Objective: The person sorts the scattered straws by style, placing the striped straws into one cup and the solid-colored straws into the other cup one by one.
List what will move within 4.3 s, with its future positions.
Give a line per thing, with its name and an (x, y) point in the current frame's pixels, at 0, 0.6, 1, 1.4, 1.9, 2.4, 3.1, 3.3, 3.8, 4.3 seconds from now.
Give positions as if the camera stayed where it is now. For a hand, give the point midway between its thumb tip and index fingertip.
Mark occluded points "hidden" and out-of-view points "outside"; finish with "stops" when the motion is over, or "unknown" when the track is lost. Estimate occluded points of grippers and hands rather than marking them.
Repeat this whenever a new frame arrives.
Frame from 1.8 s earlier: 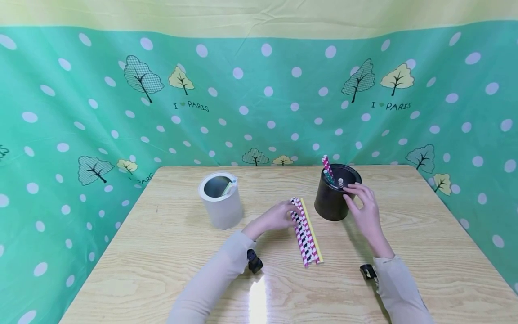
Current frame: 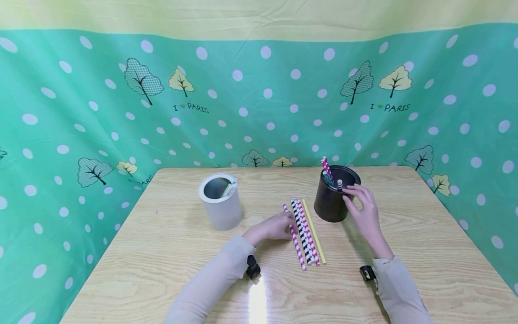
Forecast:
pink and white striped straw: (294, 235) (293, 235) (293, 235) (294, 235) (296, 231) (300, 226) (301, 207) (304, 199) (304, 189) (307, 182)
left hand: (292, 238) (291, 240) (292, 240) (293, 239) (294, 233) (295, 226) (299, 211) (301, 205) (303, 194) (306, 185)

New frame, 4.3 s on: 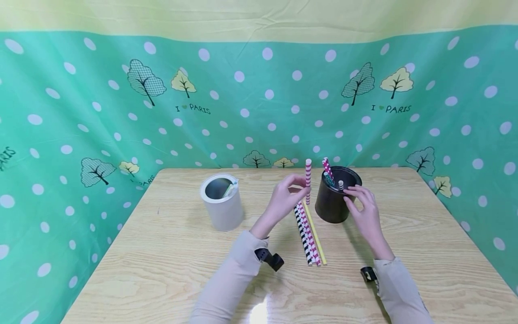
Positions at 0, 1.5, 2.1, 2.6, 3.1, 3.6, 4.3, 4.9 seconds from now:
pink and white striped straw: (308, 183) (318, 166) (323, 167) (327, 170) (338, 182) stops
left hand: (307, 186) (319, 168) (324, 169) (327, 173) (319, 182) (312, 199) (303, 218) (300, 226)

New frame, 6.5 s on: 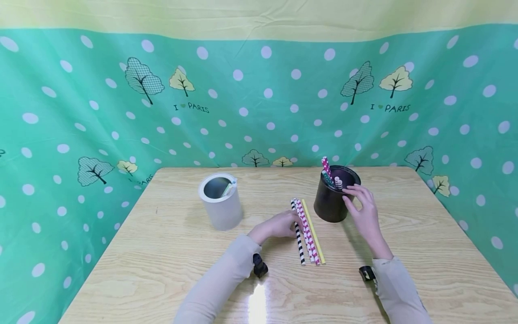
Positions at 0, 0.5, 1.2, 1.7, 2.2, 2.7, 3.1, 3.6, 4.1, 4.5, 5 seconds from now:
black and white striped straw: (298, 232) (295, 234) (295, 233) (295, 233) (297, 231) (300, 223) (301, 216) (301, 206) (305, 190) (305, 180) (309, 170)
left hand: (296, 235) (295, 238) (294, 241) (295, 241) (298, 235) (299, 226) (300, 219) (302, 209) (303, 191) (302, 179) (305, 170)

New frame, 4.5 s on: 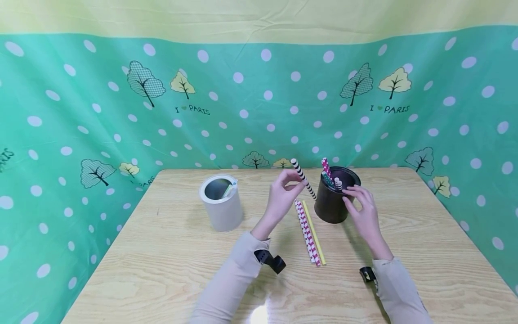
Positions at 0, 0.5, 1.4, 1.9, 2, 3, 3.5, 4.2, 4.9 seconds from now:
black and white striped straw: (304, 180) (308, 170) (322, 168) (325, 168) (330, 173) (344, 176) stops
left hand: (302, 180) (305, 170) (319, 167) (322, 168) (323, 169) (311, 195) (310, 209) (305, 221) (302, 228)

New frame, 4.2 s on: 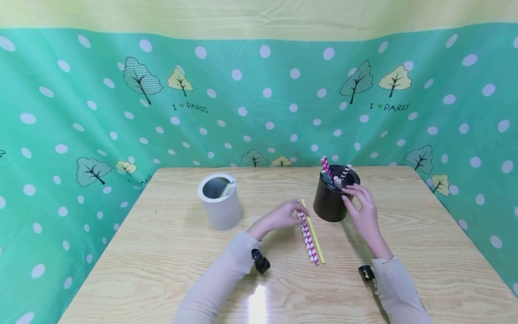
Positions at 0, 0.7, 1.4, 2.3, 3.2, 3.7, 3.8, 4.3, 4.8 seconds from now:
white straw with pink spots: (303, 229) (303, 229) (303, 229) (297, 230) (297, 227) (299, 222) (299, 221) (301, 218) (303, 212)
left hand: (304, 220) (301, 227) (300, 230) (297, 237) (297, 235) (300, 229) (300, 228) (301, 223) (302, 214)

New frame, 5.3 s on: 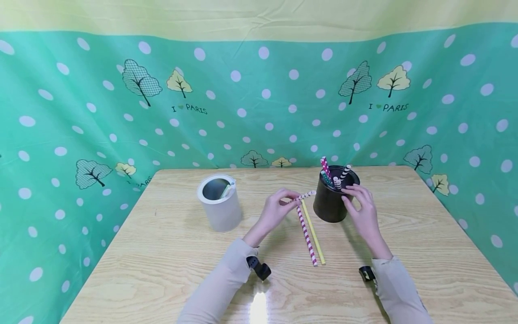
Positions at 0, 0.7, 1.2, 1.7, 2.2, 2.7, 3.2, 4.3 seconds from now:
white straw with pink spots: (298, 198) (298, 185) (301, 175) (305, 170) (309, 166) (313, 165) (320, 168) (334, 181)
left hand: (298, 201) (297, 186) (300, 177) (305, 170) (307, 164) (311, 163) (316, 166) (314, 179)

